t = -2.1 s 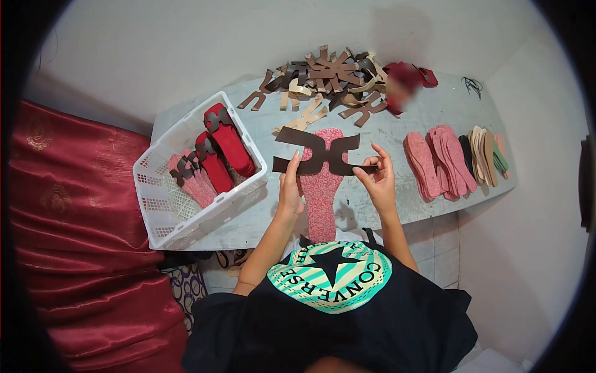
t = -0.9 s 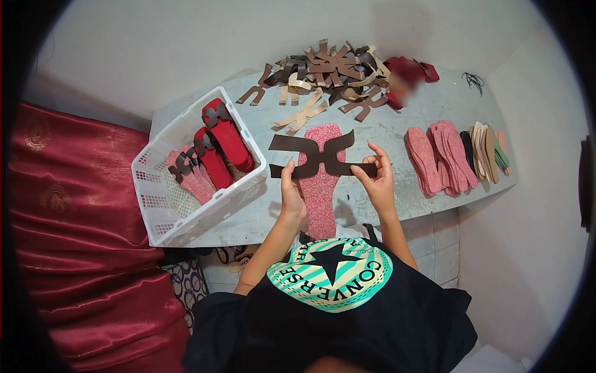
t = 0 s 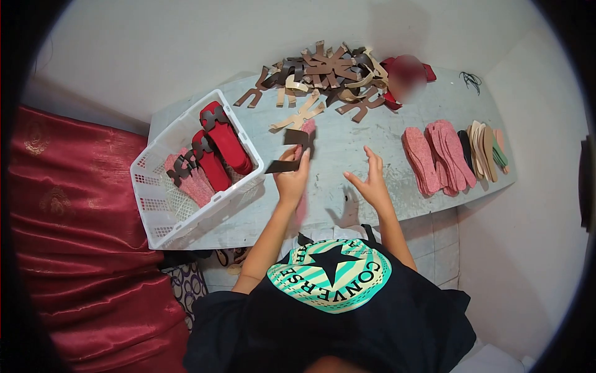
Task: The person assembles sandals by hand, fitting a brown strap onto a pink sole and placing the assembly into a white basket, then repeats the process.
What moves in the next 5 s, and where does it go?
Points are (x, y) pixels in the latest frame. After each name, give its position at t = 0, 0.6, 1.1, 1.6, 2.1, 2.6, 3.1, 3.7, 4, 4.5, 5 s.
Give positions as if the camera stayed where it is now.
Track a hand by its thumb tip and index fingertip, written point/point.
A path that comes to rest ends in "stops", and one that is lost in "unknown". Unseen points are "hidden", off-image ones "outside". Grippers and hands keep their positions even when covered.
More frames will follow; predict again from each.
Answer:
pink speckled sole: (304, 173) (297, 196) stops
dark brown H-shaped strap: (294, 152) (312, 188) stops
left hand: (309, 154)/(307, 149) (314, 198)/(312, 190) (313, 219)/(309, 194) (312, 205)/(310, 189) (313, 205)/(311, 188) (313, 203)/(314, 189) (312, 203)/(314, 189) (316, 205)/(323, 189) stops
right hand: (349, 171)/(367, 147) (350, 197)/(357, 182) (342, 201)/(342, 191) (321, 207)/(329, 188) (321, 210)/(330, 187) (322, 211)/(330, 187) (336, 205)/(335, 186) (337, 204)/(330, 193) (333, 194)/(330, 191) (321, 184)/(321, 181) (319, 185)/(320, 180)

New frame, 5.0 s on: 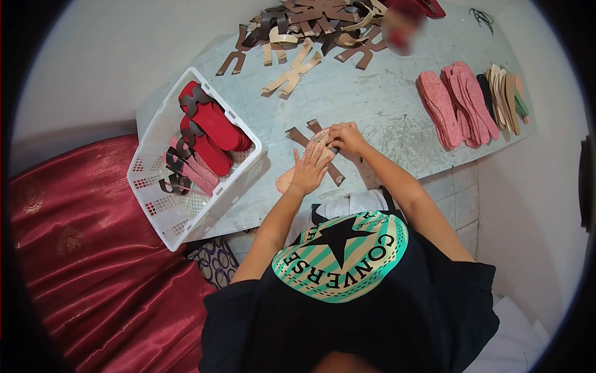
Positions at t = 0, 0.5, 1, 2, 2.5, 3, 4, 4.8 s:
left hand: (327, 169)/(333, 155) (325, 169)/(325, 152) (316, 128)/(309, 115) (324, 149)/(326, 138) (329, 154)/(327, 140) (325, 156)/(325, 142) (334, 178)/(332, 173) (317, 152)/(311, 152)
right hand: (329, 148)/(329, 143) (329, 146)/(337, 114) (329, 146)/(347, 104) (329, 146)/(350, 107) (331, 144)/(338, 117) (336, 148)/(320, 141) (335, 147)/(321, 139) unknown

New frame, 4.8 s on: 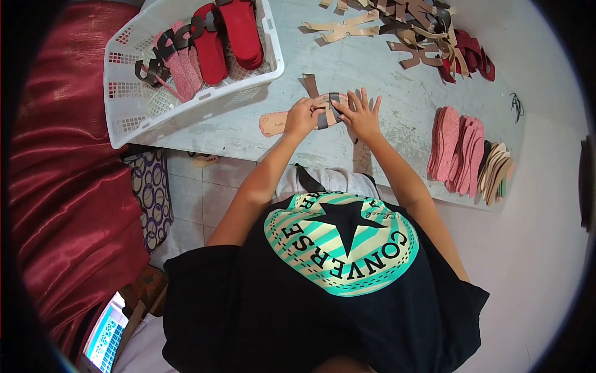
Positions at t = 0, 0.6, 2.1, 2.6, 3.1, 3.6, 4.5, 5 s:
pink speckled sole: (305, 116) (305, 115) (304, 116) (305, 116) (306, 116) (311, 119) (221, 85) (145, 58)
dark brown H-shaped strap: (325, 107) (324, 107) (329, 109) (326, 109) (329, 108) (333, 109) (217, 55) (136, 33)
left hand: (322, 111)/(317, 108) (322, 113)/(306, 101) (319, 118)/(324, 112) (322, 132)/(323, 112) (326, 128)/(323, 107) (324, 115)/(321, 109) (211, 68)/(209, 68) (134, 77)/(127, 69)

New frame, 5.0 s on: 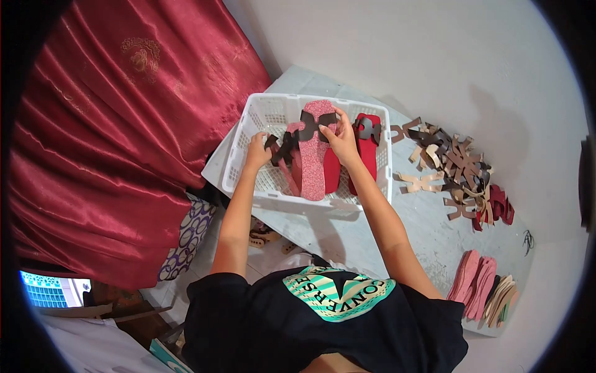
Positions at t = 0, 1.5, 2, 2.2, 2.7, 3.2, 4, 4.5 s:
pink speckled sole: (314, 151) (307, 155) stops
dark brown H-shaped strap: (317, 126) (309, 137) stops
left hand: (268, 145)/(264, 134) (287, 149)/(291, 146) (288, 147)/(293, 141) (288, 149)/(295, 143) (291, 143)/(298, 132) (291, 147)/(296, 135) (295, 143)/(298, 134) (287, 145)/(283, 145)
right hand: (321, 128)/(330, 105) (308, 142)/(309, 129) (298, 143)/(303, 140) (296, 150)/(304, 145) (298, 143)/(302, 141) (297, 149)/(299, 148) (299, 149)/(300, 135) (301, 145)/(304, 135)

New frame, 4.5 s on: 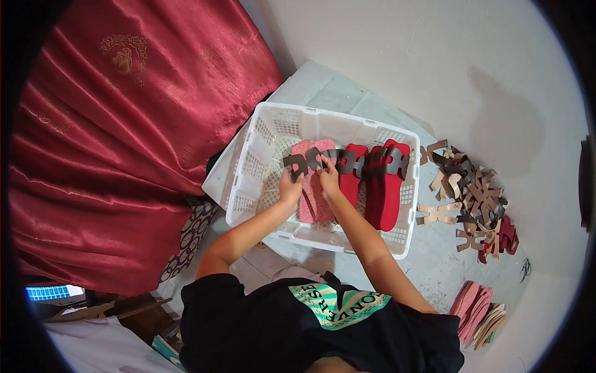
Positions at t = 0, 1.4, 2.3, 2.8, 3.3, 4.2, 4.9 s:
left hand: (301, 170)/(295, 166) (308, 164)/(291, 154) (309, 164)/(308, 150) (302, 160)/(302, 150) (307, 163)/(304, 145) (314, 157)/(299, 144) (297, 155)/(282, 161)
right hand: (316, 166)/(320, 154) (319, 166)/(319, 156) (320, 165)/(325, 155) (317, 163)/(324, 152) (326, 165)/(334, 155) (326, 165)/(341, 149) (326, 168)/(342, 150)

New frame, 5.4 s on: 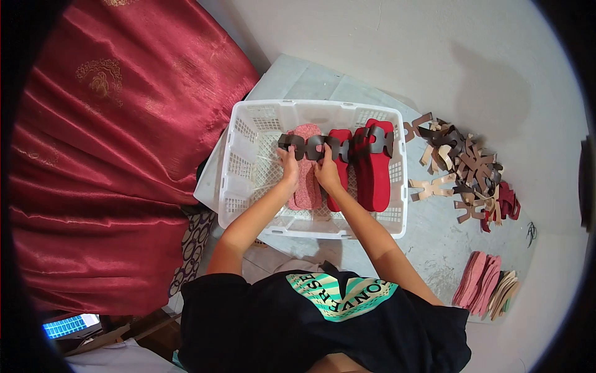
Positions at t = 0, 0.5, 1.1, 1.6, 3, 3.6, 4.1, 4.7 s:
dark brown H-shaped strap: (306, 147) (311, 154) (316, 155) stops
pink sandal with dark strap: (313, 174) (312, 177) (314, 178) (327, 194) hidden hidden hidden hidden
pink speckled sole: (469, 280) (469, 280) (469, 280) (469, 280) (475, 280) (470, 296) (465, 278) (447, 249)
left hand: (290, 145)/(281, 146) (291, 169)/(299, 170) (303, 169)/(307, 165) (367, 186)/(361, 165) (452, 290)/(457, 284) (465, 280)/(460, 280) (465, 275)/(467, 262) (451, 247)/(452, 232)
right hand: (313, 163)/(328, 143) (315, 171)/(327, 157) (322, 174)/(332, 160) (392, 213)/(396, 201) (460, 297)/(474, 295) (452, 308)/(468, 311) (446, 301)/(462, 301) (457, 263)/(462, 257)

